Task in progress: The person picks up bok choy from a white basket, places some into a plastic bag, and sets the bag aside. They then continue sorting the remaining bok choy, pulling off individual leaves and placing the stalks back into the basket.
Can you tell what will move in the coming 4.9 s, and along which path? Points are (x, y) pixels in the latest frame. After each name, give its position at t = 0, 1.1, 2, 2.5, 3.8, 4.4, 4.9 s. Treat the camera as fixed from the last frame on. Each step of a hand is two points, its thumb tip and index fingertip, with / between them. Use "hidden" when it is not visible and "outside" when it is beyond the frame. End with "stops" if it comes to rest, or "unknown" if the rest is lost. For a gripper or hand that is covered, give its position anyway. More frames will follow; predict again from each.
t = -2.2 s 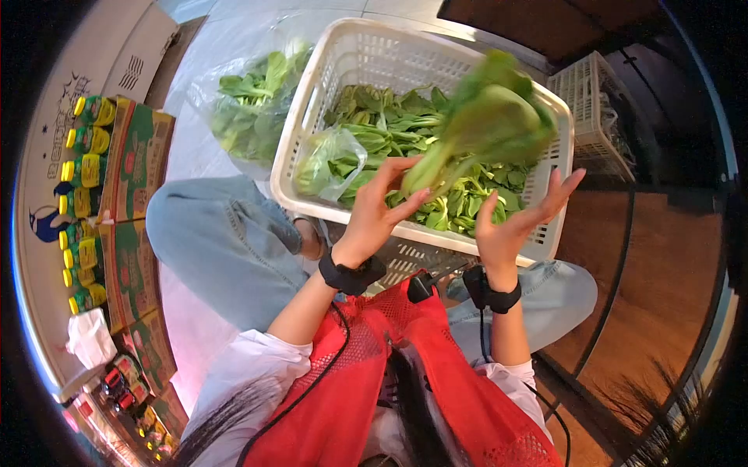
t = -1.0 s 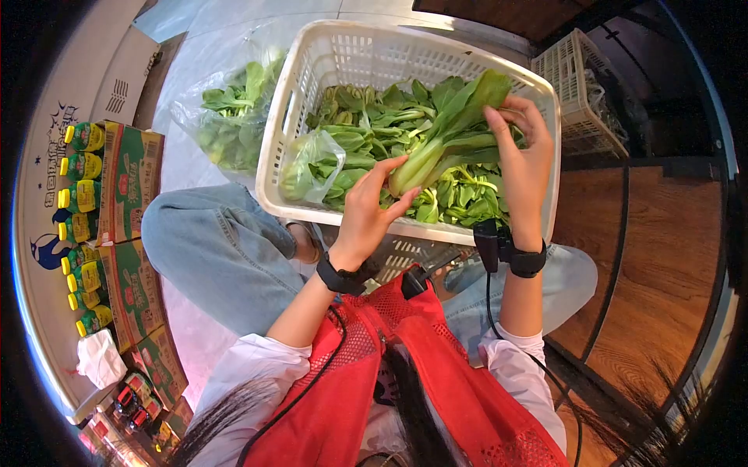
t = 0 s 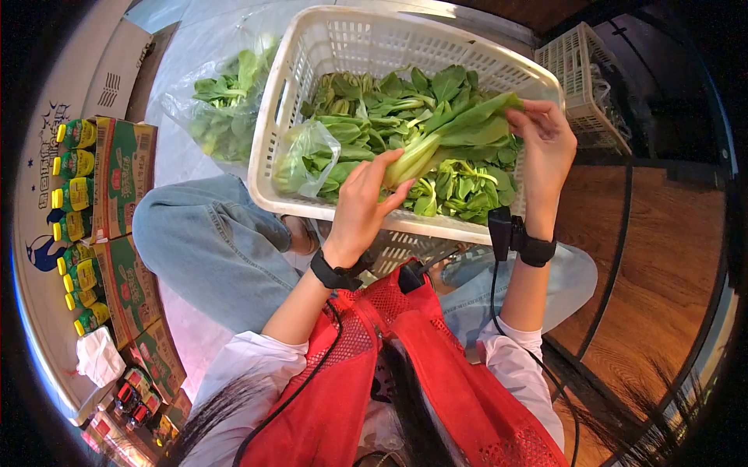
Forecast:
bok choy bunch: (450, 135) (447, 148) (418, 173) (400, 151) (296, 162) (291, 165) hidden
small clear bag of bok choy: (306, 159) (306, 159) (306, 159) (306, 164) (296, 170) (288, 172) (282, 156)
left hand: (406, 184)/(399, 153) (400, 188)/(400, 153) (398, 195)/(389, 156) (285, 138)/(296, 146) (332, 165)/(330, 162) (353, 178)/(345, 174) (296, 138)/(310, 145)
right hand: (518, 113)/(519, 103) (506, 120)/(501, 106) (415, 206)/(405, 146) (391, 131)/(386, 113) (327, 176)/(295, 150) (318, 173)/(289, 154) (318, 169)/(302, 153)

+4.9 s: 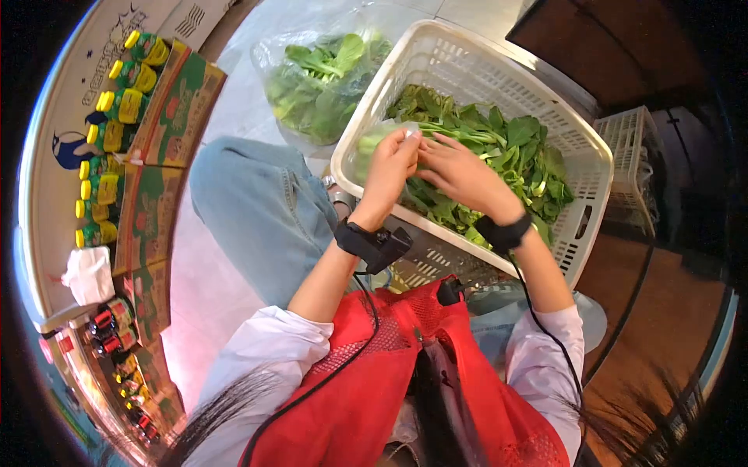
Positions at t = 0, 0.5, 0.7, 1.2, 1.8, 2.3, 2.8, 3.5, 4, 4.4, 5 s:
small clear bag of bok choy: (386, 146) (592, 173) (685, 175) (660, 108) (343, 144) (327, 162) (331, 143) (343, 129) (399, 86) (444, 192) (464, 293)
left hand: (419, 136)/(427, 146) (596, 15)/(610, 28) unknown
right hand: (425, 170)/(413, 150) (510, 235)/(478, 227) (575, 128)/(530, 110) (682, 166)/(640, 89) (430, 148)/(433, 153) (428, 155)/(429, 136) (446, 111)/(432, 122) (481, 34)/(494, 61) outside (624, 144)/(614, 136) (549, 270)/(544, 262)

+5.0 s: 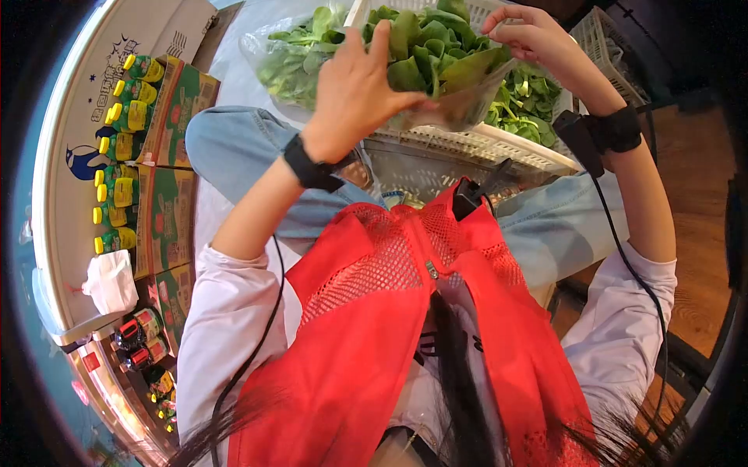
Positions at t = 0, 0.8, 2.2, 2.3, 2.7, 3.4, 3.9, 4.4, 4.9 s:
small clear bag of bok choy: (442, 68) (428, 66) (489, 48) (473, 44) (446, 36) (411, 31) outside outside (656, 28)
left hand: (424, 98)/(382, 27) (339, 11)/outside (437, 129)/(440, 105) (404, 79)/(410, 57) (506, 75)/(508, 20) (433, 21)/(441, 13) outside outside outside
right hand: (501, 27)/(497, 30) (536, 8)/(519, 6) outside outside outside outside unknown

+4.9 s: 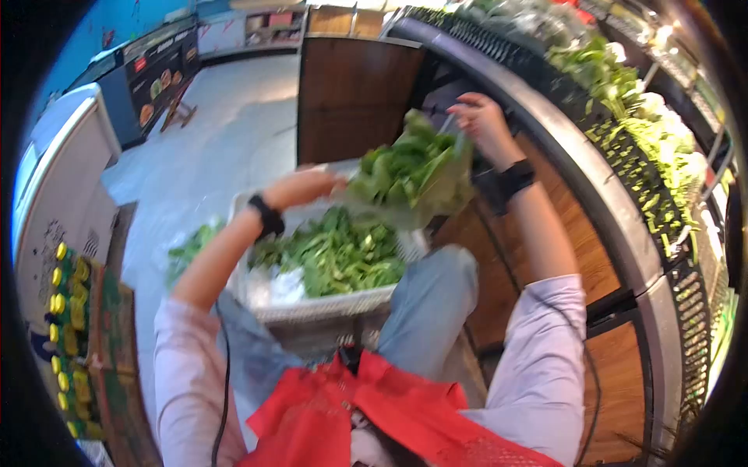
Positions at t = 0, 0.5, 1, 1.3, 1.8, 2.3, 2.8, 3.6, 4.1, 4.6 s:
small clear bag of bok choy: (411, 173) (438, 161) (478, 231) (462, 249) (443, 255) stops
thin empty plastic bag: (278, 286) (278, 286) (278, 286) (278, 286) (278, 286) (278, 286) (259, 292) (271, 289) (275, 281) (282, 277)
left hand: (331, 192)/(343, 187) (425, 88)/(444, 96) (457, 180)/(469, 192) (446, 212)/(455, 220) (402, 178)/(408, 171) (246, 246)/(245, 246) (247, 277)/(246, 275) (242, 264)/(236, 263) (264, 280)/(258, 263) (269, 250)/(266, 239)
right hand: (458, 105)/(460, 96) (505, 146)/(501, 136) (502, 231)/(499, 232) (481, 252)/(478, 253) (456, 279)/(454, 279) (392, 207)/(385, 203) (259, 295)/(255, 291) (271, 275)/(268, 272) (286, 260)/(284, 257) (297, 258)/(288, 254)

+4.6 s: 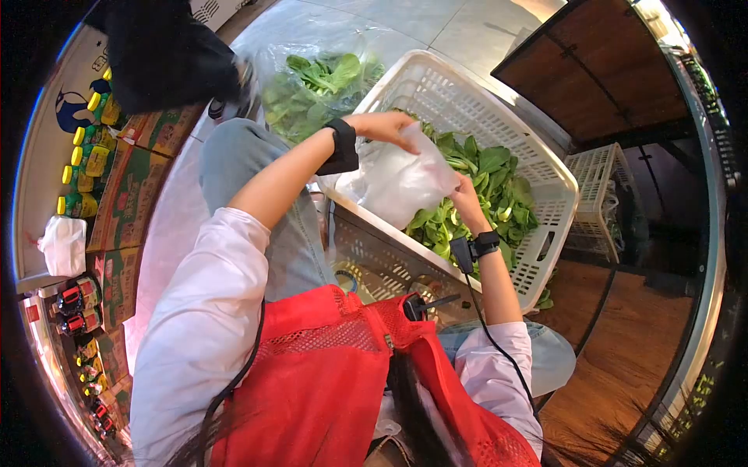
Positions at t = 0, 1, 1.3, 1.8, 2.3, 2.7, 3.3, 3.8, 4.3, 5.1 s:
thin empty plastic bag: (400, 177) (408, 131) (439, 222) (428, 198) (440, 206) (403, 166) (389, 174) (403, 168) (389, 162) (389, 162)
left hand: (415, 155)/(420, 134) (395, 54)/(388, 62) (446, 203)/(444, 183) (398, 133)/(407, 128) (405, 181)/(436, 184) (351, 195)/(369, 144) (343, 184)/(358, 149) (377, 177)/(395, 154) (385, 196)/(378, 168) (372, 218)/(379, 187)
right hand: (438, 187)/(431, 172) (465, 166)/(446, 154) (457, 221)/(455, 228) (505, 236)/(510, 228) (494, 241)/(490, 221) (464, 186)/(462, 147) (382, 205)/(374, 162) (440, 189)/(426, 178) (494, 162)/(497, 148) (486, 208)/(487, 211)

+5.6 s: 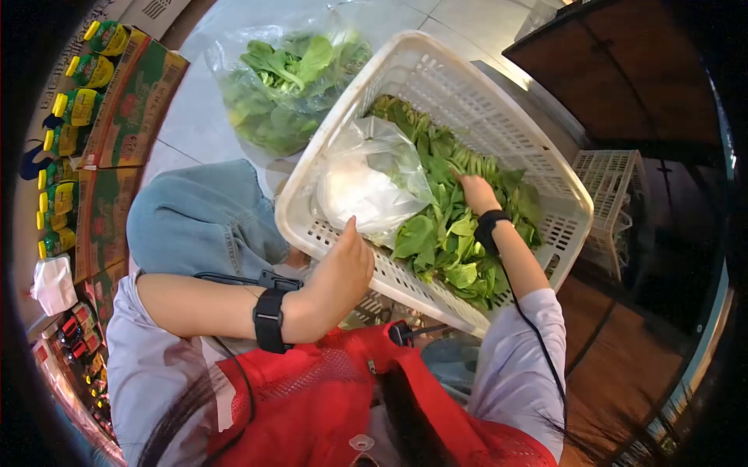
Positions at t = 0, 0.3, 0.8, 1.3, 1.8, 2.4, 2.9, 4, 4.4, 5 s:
handful of bok choy stalks: hidden hidden hidden hidden (532, 187) (499, 249) (499, 258) (518, 273) (514, 265) (494, 257)
left hand: (354, 276)/(363, 244) (353, 281)/(362, 249) (359, 304)/(360, 278) (350, 289)/(350, 267) (381, 290)/(375, 282) (481, 260)/(482, 241) (480, 256)/(480, 250) (481, 307)/(498, 252) (482, 295)/(483, 239) (488, 287)/(497, 261)
right hand: (472, 190)/(455, 169) (482, 206)/(468, 189) (467, 155)/(493, 153) (471, 157)/(480, 146) (561, 192)/(580, 186) (513, 296)/(511, 275) (509, 305)/(495, 287) (495, 298)/(499, 275) (493, 294)/(497, 269) (478, 306)/(499, 289)

